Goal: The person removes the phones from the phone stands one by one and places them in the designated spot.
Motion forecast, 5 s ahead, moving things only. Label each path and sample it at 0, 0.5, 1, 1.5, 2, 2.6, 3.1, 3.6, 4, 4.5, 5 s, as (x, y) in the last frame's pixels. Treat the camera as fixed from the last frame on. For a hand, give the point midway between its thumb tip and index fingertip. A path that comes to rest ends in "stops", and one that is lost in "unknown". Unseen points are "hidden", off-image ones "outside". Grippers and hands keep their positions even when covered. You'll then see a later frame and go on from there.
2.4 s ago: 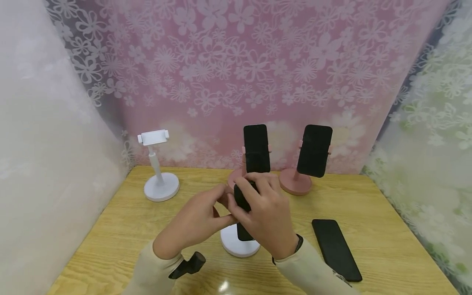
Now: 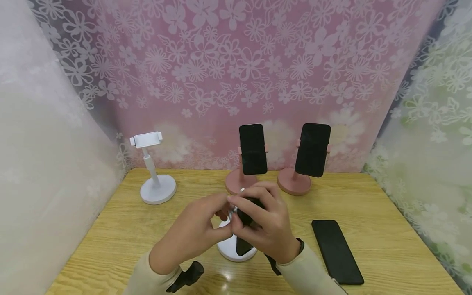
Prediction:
black smartphone: (248, 225) (249, 230) (247, 232) (246, 231) (245, 233) (261, 249) (264, 247) (263, 244) (272, 247) (322, 251) (371, 250)
left hand: (240, 217) (236, 219) (238, 218) (239, 216) (241, 215) (247, 212) (248, 213) stops
right hand: (237, 206) (235, 211) (232, 224) (232, 222) (231, 221) (246, 251) (250, 239) (254, 235) (267, 236) (333, 222) (353, 218)

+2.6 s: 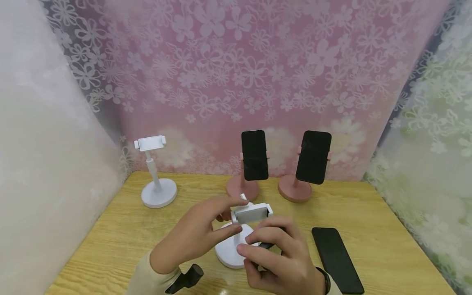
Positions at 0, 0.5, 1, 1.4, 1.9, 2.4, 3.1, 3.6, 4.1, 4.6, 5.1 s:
black smartphone: (264, 251) (269, 248) (269, 243) (280, 247) (325, 258) (372, 259) (367, 261) (364, 261) (362, 260) (348, 254) (348, 254)
black smartphone: (337, 260) (337, 260) (337, 260) (337, 260) (337, 260) (337, 260) (337, 260) (337, 260) (337, 260) (323, 259) (319, 254)
right hand: (249, 253) (253, 241) (257, 238) (269, 238) (334, 226) (354, 225) (344, 233) (358, 249) (356, 247) (344, 245) (343, 246)

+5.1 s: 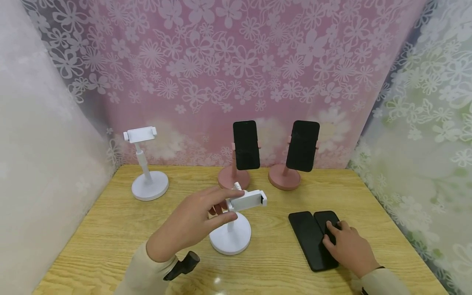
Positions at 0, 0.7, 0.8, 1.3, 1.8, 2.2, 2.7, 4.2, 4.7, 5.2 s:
right hand: (329, 229) (312, 198) (300, 191) (282, 201) (274, 200) (268, 197) (267, 199) (268, 200) (267, 200) (272, 199)

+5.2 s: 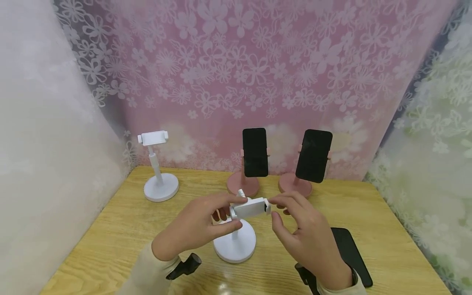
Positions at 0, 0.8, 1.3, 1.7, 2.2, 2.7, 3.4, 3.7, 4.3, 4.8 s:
white phone stand: (237, 226) (240, 227) (232, 214) (208, 180) (201, 171) stops
left hand: (250, 213) (245, 211) (238, 201) (215, 174) (207, 167) (206, 171) (230, 197) (249, 197) (259, 196) (259, 200)
right hand: (276, 208) (287, 210) (289, 209) (290, 208) (290, 207) (288, 208) (286, 210) (290, 210) stops

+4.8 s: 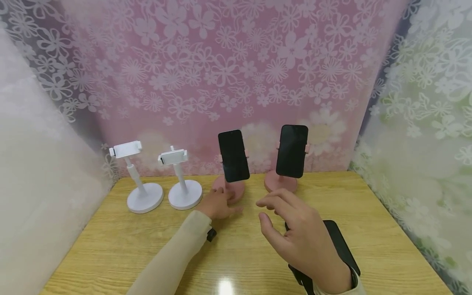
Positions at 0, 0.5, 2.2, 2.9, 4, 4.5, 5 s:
pink phone stand: (228, 180) (222, 192) (206, 246) (177, 241) (175, 237) (175, 238) (165, 239)
black smartphone with silver edge: (234, 156) (231, 168) (221, 224) (194, 216) (193, 215) (191, 218) (180, 219)
left hand: (243, 201) (240, 216) (220, 267) (222, 237) (219, 234) (216, 234) (209, 230)
right hand: (264, 210) (262, 210) (252, 213) (247, 209) (252, 216) (252, 221) (247, 224)

